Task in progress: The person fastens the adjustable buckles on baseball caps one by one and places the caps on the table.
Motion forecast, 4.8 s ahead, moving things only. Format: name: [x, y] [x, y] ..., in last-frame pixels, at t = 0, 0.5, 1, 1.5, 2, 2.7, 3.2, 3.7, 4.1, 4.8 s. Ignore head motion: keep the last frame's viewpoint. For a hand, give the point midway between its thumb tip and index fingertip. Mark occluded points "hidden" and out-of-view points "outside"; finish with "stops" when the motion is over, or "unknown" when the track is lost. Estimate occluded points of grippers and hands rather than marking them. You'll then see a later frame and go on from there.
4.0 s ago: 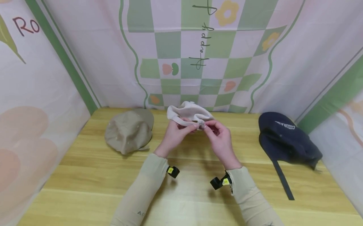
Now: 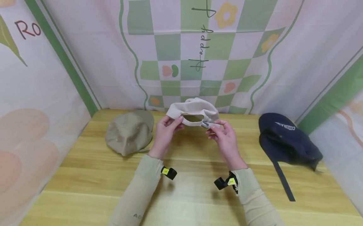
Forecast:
right hand: [220, 124] [213, 126] [220, 124] [221, 124] [221, 124] [223, 124] [213, 127] [203, 132] [201, 130] [210, 122]

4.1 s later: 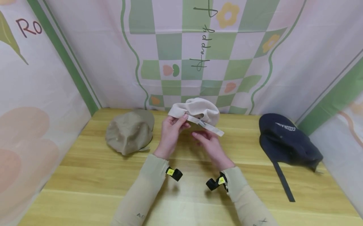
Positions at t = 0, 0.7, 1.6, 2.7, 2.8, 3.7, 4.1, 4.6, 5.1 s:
white baseball cap: [195, 111] [196, 109] [195, 110] [197, 113] [196, 114] [194, 119] [193, 123] [195, 121] [193, 119]
left hand: [194, 114] [195, 116] [192, 116] [186, 112] [184, 111] [183, 115] [181, 113] [182, 112] [177, 108]
right hand: [202, 130] [211, 122] [212, 121] [215, 121] [214, 121] [220, 120] [222, 121] [226, 117] [224, 114]

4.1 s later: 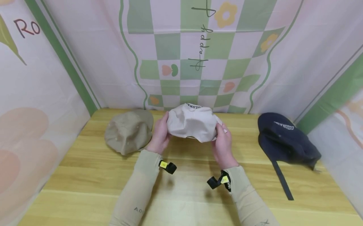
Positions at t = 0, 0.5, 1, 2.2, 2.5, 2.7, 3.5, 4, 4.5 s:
white baseball cap: [192, 122] [193, 120] [192, 119] [183, 127] [179, 130] [176, 132] [166, 130] stops
khaki baseball cap: [128, 131] [128, 131] [128, 131] [128, 131] [128, 131] [128, 131] [120, 129] [119, 129] [116, 129]
left hand: [180, 113] [181, 111] [176, 107] [169, 116] [167, 118] [166, 121] [156, 120] [155, 122] [151, 122]
right hand: [221, 120] [225, 117] [222, 113] [210, 125] [205, 127] [202, 128] [191, 126] [189, 126] [187, 129]

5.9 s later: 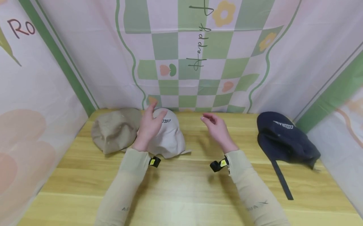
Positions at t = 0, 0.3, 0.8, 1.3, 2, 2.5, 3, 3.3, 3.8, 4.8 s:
navy baseball cap: [285, 140] [285, 140] [285, 140] [285, 140] [285, 140] [285, 140] [282, 139] [280, 139] [275, 137] [254, 137]
left hand: [168, 105] [176, 104] [190, 108] [202, 117] [207, 126] [208, 127] [211, 129] [213, 130] [213, 131] [216, 133]
right hand: [210, 115] [220, 112] [236, 109] [260, 111] [296, 115] unknown

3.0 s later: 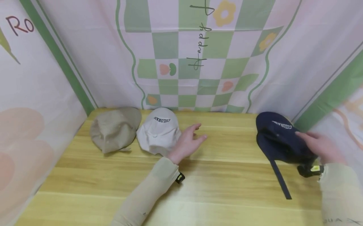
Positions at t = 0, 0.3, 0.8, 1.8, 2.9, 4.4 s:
navy baseball cap: [281, 139] [280, 139] [274, 137] [253, 136] [226, 134] [227, 130]
left hand: [211, 129] [212, 130] [213, 131] [215, 133] [217, 137] [220, 140]

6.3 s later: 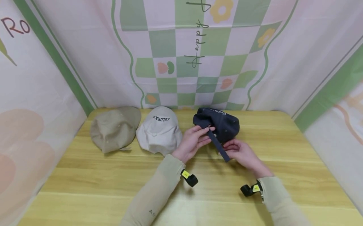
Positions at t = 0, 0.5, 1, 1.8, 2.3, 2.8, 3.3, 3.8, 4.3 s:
navy baseball cap: [217, 125] [218, 123] [218, 122] [218, 122] [215, 119] [213, 121] [213, 119] [212, 117] [210, 117]
right hand: [230, 149] [230, 142] [231, 139] [233, 138] [232, 134] [230, 137] [232, 134] [230, 133] [228, 133]

